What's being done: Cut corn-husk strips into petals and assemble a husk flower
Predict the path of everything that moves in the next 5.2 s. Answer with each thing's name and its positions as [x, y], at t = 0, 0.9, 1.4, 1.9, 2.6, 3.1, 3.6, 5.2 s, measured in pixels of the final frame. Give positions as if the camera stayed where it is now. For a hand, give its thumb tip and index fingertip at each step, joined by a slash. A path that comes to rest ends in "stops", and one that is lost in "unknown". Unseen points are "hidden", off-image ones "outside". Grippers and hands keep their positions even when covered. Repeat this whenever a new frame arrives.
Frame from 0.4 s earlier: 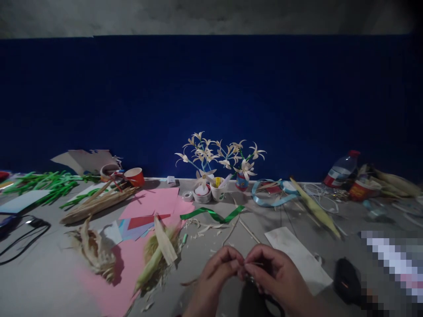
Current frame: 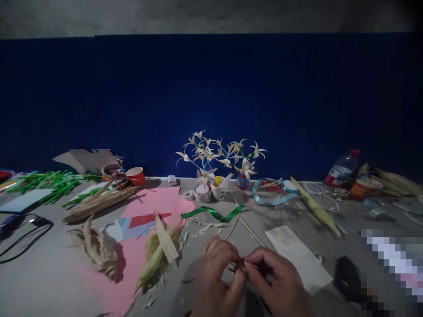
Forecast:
small corn-husk petal: [242, 263] [247, 265] [250, 265] [246, 261] hidden hidden [238, 254] [249, 260]
thin wooden stick: [256, 236] [256, 236] [256, 236] [256, 236] [256, 236] [256, 236] [266, 242] hidden
left hand: [235, 265]/[241, 271] [232, 255]/[236, 261] [242, 262]/[248, 273] [237, 260]/[243, 270] [235, 258]/[241, 270] [232, 257]/[238, 269] [235, 252]/[236, 265] [239, 259]/[243, 270]
right hand: [247, 262]/[245, 271] [260, 253]/[262, 264] [256, 260]/[253, 269] [259, 255]/[253, 249] [264, 252]/[258, 246] [271, 243]/[270, 245] [272, 248]/[272, 254] unknown

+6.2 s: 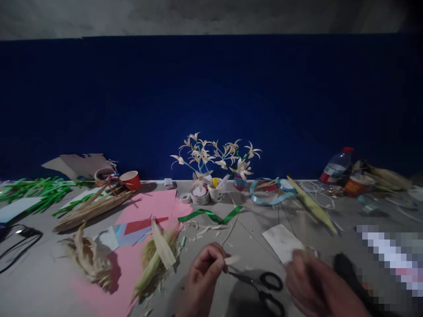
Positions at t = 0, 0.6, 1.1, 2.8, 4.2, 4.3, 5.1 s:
small corn-husk petal: [231, 260] [244, 260] [251, 273] [245, 271] [248, 276] [250, 278] [242, 265]
thin wooden stick: [305, 245] [263, 256] [270, 249] [275, 269] [261, 250] stops
left hand: [222, 259]/[220, 269] [245, 274]/[244, 272] [249, 274]/[248, 278] [243, 282]/[238, 291] [242, 259]/[240, 273] [243, 260]/[241, 275] [241, 265]/[242, 269]
right hand: [300, 257]/[304, 299] [246, 266]/[249, 274] [251, 255]/[257, 265] [273, 262]/[288, 312] [251, 262]/[255, 283] [247, 265]/[252, 281] [248, 266]/[252, 284]

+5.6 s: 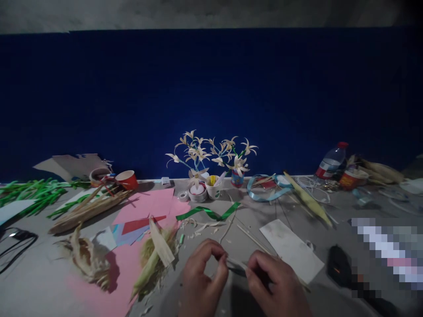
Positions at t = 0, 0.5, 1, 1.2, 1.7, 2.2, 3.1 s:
small corn-husk petal: [237, 263] [242, 266] [247, 268] [249, 269] [250, 282] [254, 276] [251, 289]
left hand: [219, 255]/[222, 264] [233, 269]/[240, 274] [234, 268]/[250, 272] [242, 271]/[248, 281] [247, 284]/[241, 286] [238, 277]/[241, 272] [247, 298]/[241, 294]
right hand: [251, 269]/[255, 284] [249, 271]/[252, 284] [250, 273]/[259, 281] [253, 258]/[259, 278] [246, 267]/[254, 276] [252, 259]/[257, 268] [265, 262]/[266, 276]

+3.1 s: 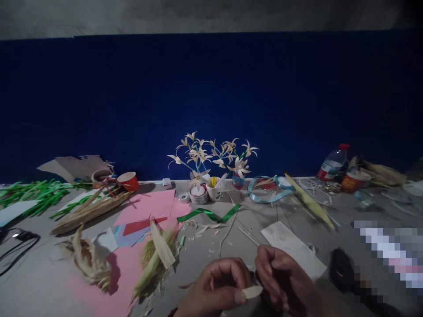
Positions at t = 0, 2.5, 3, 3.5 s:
right hand: [266, 264]/[267, 279] outside/[224, 299] [248, 287]/[242, 291] [219, 260]/[223, 275]

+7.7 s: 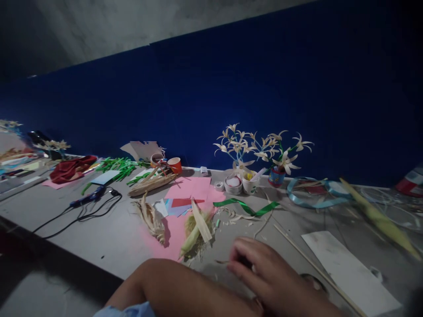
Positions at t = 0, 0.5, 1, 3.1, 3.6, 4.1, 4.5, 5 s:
right hand: [230, 263]/[234, 274] [235, 261]/[239, 275] [383, 226]/[389, 258] [288, 243]/[282, 262] [301, 248]/[299, 266] [288, 260]/[284, 264] [304, 275]/[301, 286] [270, 273]/[267, 277]

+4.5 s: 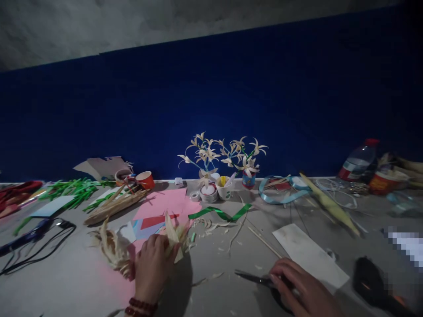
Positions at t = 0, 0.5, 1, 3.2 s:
pale tapered corn-husk strip: [172, 238] [178, 241] [233, 263] [174, 229]
left hand: [177, 241]/[171, 247] [181, 263]/[180, 267] [233, 289]/[233, 300] [175, 244]/[171, 245]
right hand: [272, 275]/[272, 287] [242, 281]/[239, 287] [242, 293]/[247, 299] [281, 253]/[289, 265]

